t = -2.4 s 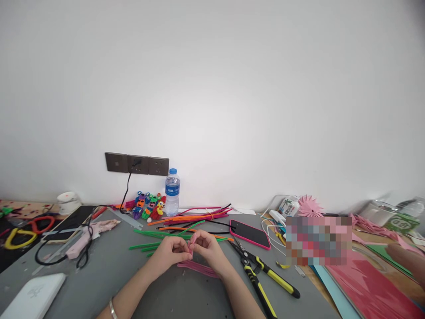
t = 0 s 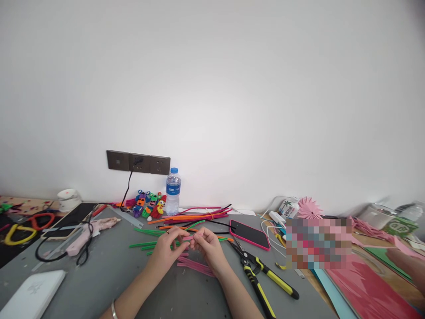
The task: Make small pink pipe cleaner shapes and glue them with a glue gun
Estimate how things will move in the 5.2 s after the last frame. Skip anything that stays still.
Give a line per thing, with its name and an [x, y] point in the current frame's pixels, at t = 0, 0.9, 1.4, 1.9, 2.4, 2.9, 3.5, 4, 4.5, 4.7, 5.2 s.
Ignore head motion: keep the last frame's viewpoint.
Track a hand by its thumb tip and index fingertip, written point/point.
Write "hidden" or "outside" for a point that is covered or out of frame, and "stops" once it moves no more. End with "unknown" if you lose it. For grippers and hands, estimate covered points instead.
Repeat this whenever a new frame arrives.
pink pipe cleaner: [188, 238] [186, 237] [186, 237] [184, 237] [187, 237] [188, 238] [189, 239] [192, 249] [189, 242] stops
left hand: [188, 241]/[190, 239] [189, 236]/[186, 238] [188, 234]/[184, 238] [188, 235]/[184, 231] [187, 235]/[185, 237] [188, 241]/[184, 243] [188, 240]/[187, 243] [191, 248]/[191, 252] [188, 242]/[188, 247] [188, 241]/[187, 246] [186, 239]/[184, 236]
right hand: [195, 234]/[198, 239] [190, 240]/[193, 241] [187, 243]/[189, 242] [187, 242]/[191, 246] [189, 238]/[191, 242] [191, 237]/[192, 240] [192, 238]/[192, 241] [194, 248]/[195, 247] [189, 241]/[193, 241] [189, 240]/[191, 241] [189, 241]/[189, 242]

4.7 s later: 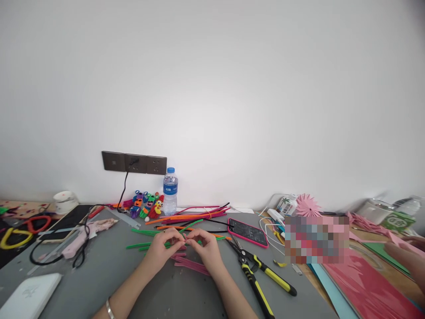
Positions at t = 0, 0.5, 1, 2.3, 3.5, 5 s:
pink pipe cleaner: [185, 241] [186, 240] [186, 241] [184, 241] [180, 252] [181, 254]
pink pipe cleaner: hidden hidden hidden hidden [192, 257] [215, 229]
left hand: [185, 241]/[185, 246] [184, 239]/[181, 236] [184, 239]/[182, 243] [180, 240]/[181, 243] [179, 240]/[177, 252] [186, 254]/[183, 258]
right hand: [186, 240]/[189, 241] [186, 241]/[186, 241] [186, 240]/[186, 242] [186, 238]/[187, 242] [185, 252]/[189, 256] [211, 221]/[203, 229]

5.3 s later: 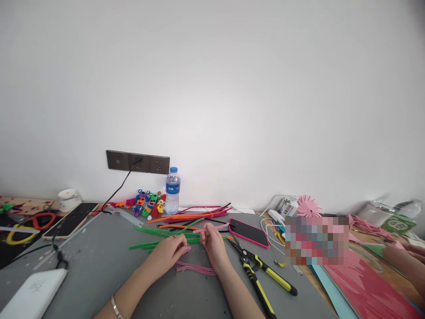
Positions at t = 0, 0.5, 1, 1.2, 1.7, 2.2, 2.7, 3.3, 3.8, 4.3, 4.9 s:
pink pipe cleaner: [214, 229] [213, 224] [212, 226] [206, 224] [195, 234] [192, 235] [192, 237] [197, 239] [200, 245] [199, 236] [196, 239]
left hand: [188, 245]/[185, 252] [191, 246]/[186, 249] [188, 237]/[185, 243] [189, 238]/[186, 241] [185, 235]/[183, 233] [186, 236]/[184, 236] [185, 237]/[186, 238] [189, 243]/[187, 244] [194, 249]/[191, 252] [190, 250]/[188, 253] [190, 238]/[186, 245]
right hand: [207, 222]/[205, 230] [215, 221]/[207, 237] [207, 224]/[204, 221] [210, 222]/[202, 225] [192, 233]/[194, 236] [193, 233]/[192, 235] [192, 235]/[191, 239] [195, 242]/[194, 246] [198, 253]/[198, 254] [202, 234]/[202, 239] [189, 242]/[194, 244]

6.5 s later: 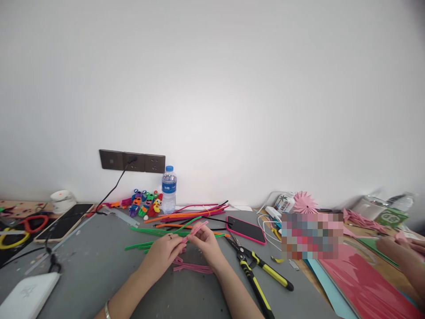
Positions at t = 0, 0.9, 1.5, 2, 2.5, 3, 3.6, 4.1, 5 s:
pink pipe cleaner: [191, 234] [188, 233] [184, 235] [184, 237] [186, 238] [185, 247] [184, 243] [186, 240] [186, 240]
left hand: [184, 243]/[187, 248] [183, 233]/[183, 232] [181, 230]/[179, 234] [181, 231]/[177, 233] [187, 241]/[174, 243] [188, 258]/[182, 256] [188, 253]/[180, 246] [188, 240]/[186, 243] [187, 243]/[183, 248]
right hand: [188, 236]/[194, 236] [189, 234]/[193, 238] [183, 240]/[184, 241] [184, 239]/[188, 241] [188, 239]/[191, 239] [185, 251]/[187, 249] [187, 247]/[188, 243] [189, 240]/[189, 236] [187, 240]/[188, 236]

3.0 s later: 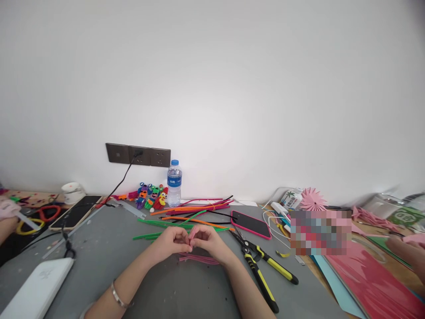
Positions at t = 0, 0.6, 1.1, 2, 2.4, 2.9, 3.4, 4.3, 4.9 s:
pink pipe cleaner: [191, 238] [190, 234] [192, 232] [192, 232] [192, 229] [191, 229] [190, 228] [190, 228] [188, 225]
left hand: [194, 249]/[188, 247] [194, 244]/[186, 237] [194, 232]/[192, 235] [193, 235]/[189, 239] [190, 232]/[190, 233] [188, 228]/[187, 233] [186, 227]/[187, 231] [189, 228]/[188, 231] [189, 226]/[187, 231]
right hand: [191, 243]/[192, 240] [193, 238]/[194, 235] [194, 232]/[195, 229] [192, 232]/[193, 229] [195, 227]/[197, 229] [194, 228]/[196, 230] [194, 226]/[195, 229] [192, 227]/[194, 232] [193, 230]/[191, 237]

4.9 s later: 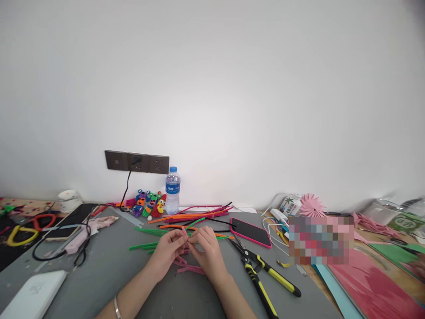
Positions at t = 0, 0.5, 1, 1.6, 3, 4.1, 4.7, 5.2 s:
pink pipe cleaner: [186, 234] [183, 233] [187, 236] [189, 247] [190, 239] [190, 242] [189, 240] [187, 237]
left hand: [188, 235]/[186, 240] [185, 232]/[183, 234] [188, 238]/[186, 238] [191, 256]/[186, 255] [189, 242]/[188, 251] [187, 245]/[187, 251] [188, 240]/[187, 244] [186, 237]/[186, 236]
right hand: [191, 239]/[189, 247] [189, 241]/[185, 240] [192, 238]/[191, 241] [189, 252]/[190, 247] [191, 236]/[193, 242] stops

